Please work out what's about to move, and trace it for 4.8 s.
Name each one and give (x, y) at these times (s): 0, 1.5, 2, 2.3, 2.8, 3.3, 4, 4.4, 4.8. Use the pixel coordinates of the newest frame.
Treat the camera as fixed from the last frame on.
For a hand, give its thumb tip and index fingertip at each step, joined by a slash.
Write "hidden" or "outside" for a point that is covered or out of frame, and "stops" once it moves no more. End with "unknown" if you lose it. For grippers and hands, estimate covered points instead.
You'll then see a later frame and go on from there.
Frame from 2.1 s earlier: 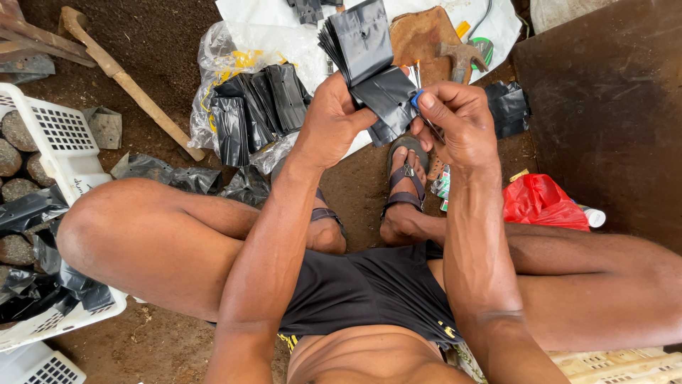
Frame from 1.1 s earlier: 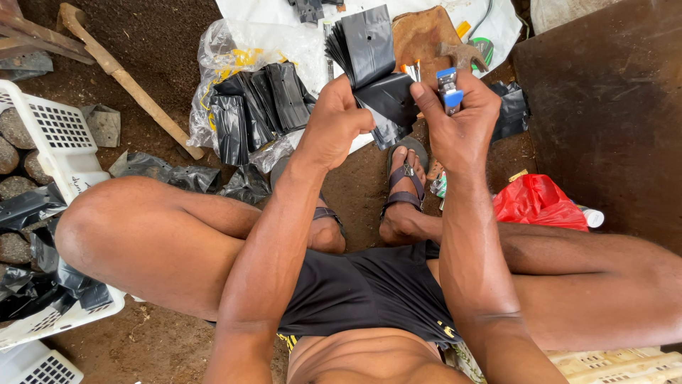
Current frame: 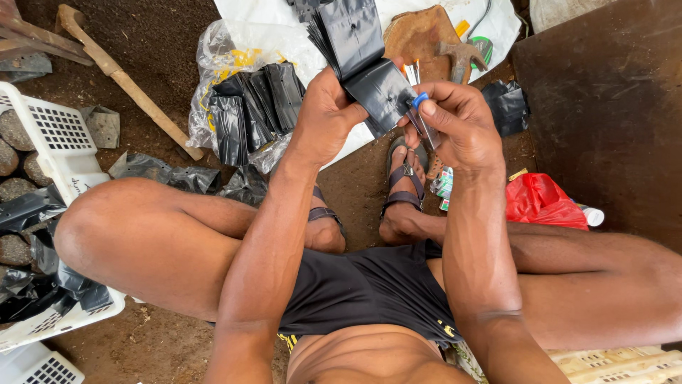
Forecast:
small blue and metal stapler: (423, 117) (435, 94) (452, 91) (439, 105) (423, 116) (423, 112) (444, 90) (434, 92) (443, 94)
left hand: (381, 104)/(390, 65) (344, 67)/(377, 67) (381, 118)/(382, 85) (371, 108)/(383, 63) (378, 106)/(383, 66) (382, 110)/(383, 69) (344, 69)/(378, 63) (342, 64)/(374, 69) (359, 85)/(360, 92)
right hand: (426, 105)/(413, 91) (400, 97)/(407, 101) (423, 84)/(421, 96) (454, 91)/(417, 82) (424, 100)/(410, 92) (424, 94)/(412, 93) (400, 98)/(417, 92) (396, 99)/(409, 99) (407, 86)/(417, 90)

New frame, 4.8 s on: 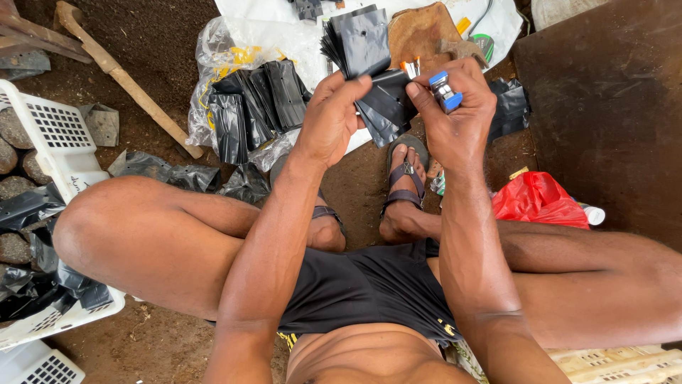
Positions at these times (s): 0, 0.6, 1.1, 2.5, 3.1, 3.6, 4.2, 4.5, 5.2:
stack of black plastic bags: (372, 75) (361, 64) (370, 73) (372, 73) (373, 77) (353, 63) (367, 74) stops
small blue and metal stapler: (445, 93) (443, 106) (431, 113) (432, 94) (454, 87) (427, 110) (427, 119) stops
left hand: (360, 83)/(361, 90) (370, 107)/(371, 62) (377, 113)/(378, 81) (359, 71)/(378, 77) (380, 119)/(383, 87) (366, 101)/(365, 63) (375, 113)/(378, 76) (370, 109)/(373, 79) (376, 111)/(377, 86)
right hand: (409, 84)/(419, 89) (451, 95)/(430, 89) (431, 102)/(418, 93) (403, 93)/(408, 89) (422, 87)/(424, 99) (444, 94)/(415, 93) (430, 105)/(415, 103) (428, 112)/(415, 102) (425, 102)/(417, 97)

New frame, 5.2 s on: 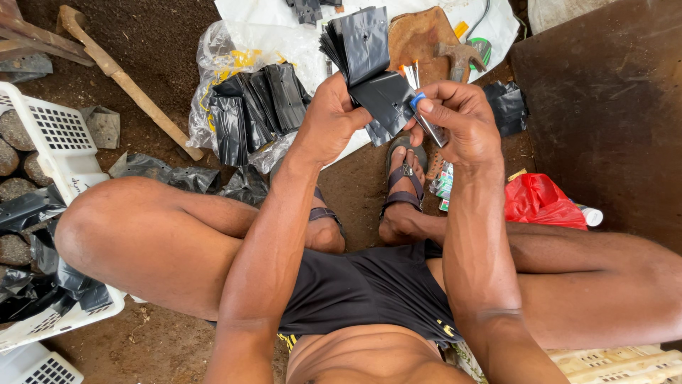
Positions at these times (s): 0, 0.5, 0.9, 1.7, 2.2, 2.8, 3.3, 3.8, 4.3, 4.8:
stack of black plastic bags: (370, 76) (369, 73) (367, 77) (351, 68) (359, 69) (366, 73) (364, 72) (366, 77) (351, 65) (366, 73)
small blue and metal stapler: (426, 117) (440, 94) (433, 96) (432, 110) (415, 120) (417, 117) (432, 94) (442, 93) (424, 124) (422, 117)
left hand: (375, 112)/(376, 88) (349, 65)/(375, 70) (357, 83)/(363, 85) (361, 110)/(374, 66) (371, 109)/(382, 67) (374, 112)/(377, 75) (341, 65)/(370, 68) (371, 118)/(370, 90) (364, 101)/(366, 66) (377, 110)/(378, 79)
right hand: (423, 103)/(416, 98) (396, 111)/(414, 94) (403, 95)/(406, 97) (444, 89)/(418, 91) (414, 105)/(402, 97) (412, 97)/(405, 97) (391, 101)/(407, 96) (411, 91)/(414, 99) (425, 109)/(408, 104) (424, 101)/(410, 96)

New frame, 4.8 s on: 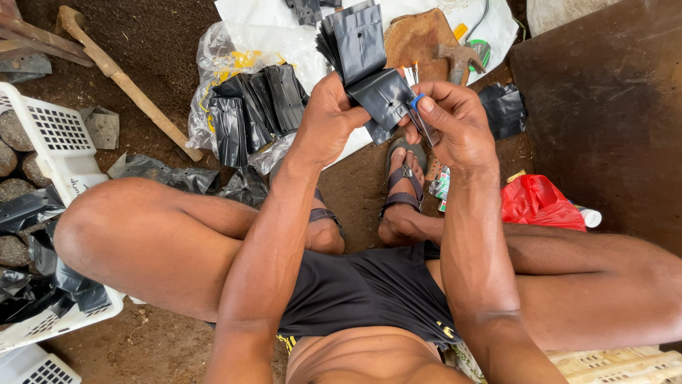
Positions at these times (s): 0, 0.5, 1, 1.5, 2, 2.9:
stack of black plastic bags: (365, 74) (369, 76) (361, 69) (342, 64) (339, 62) (357, 71)
small blue and metal stapler: (421, 117) (423, 116) (430, 97) (426, 107) (412, 111) (426, 97)
left hand: (376, 111)/(378, 80) (378, 115)/(380, 81) (339, 66)/(373, 64) (355, 79)/(360, 53) (351, 74)/(357, 49) (310, 75)/(369, 65)
right hand: (423, 101)/(409, 96) (419, 102)/(412, 97) (396, 112)/(406, 97) (423, 99)/(402, 96) (421, 92)/(401, 93) (424, 91)/(409, 82)

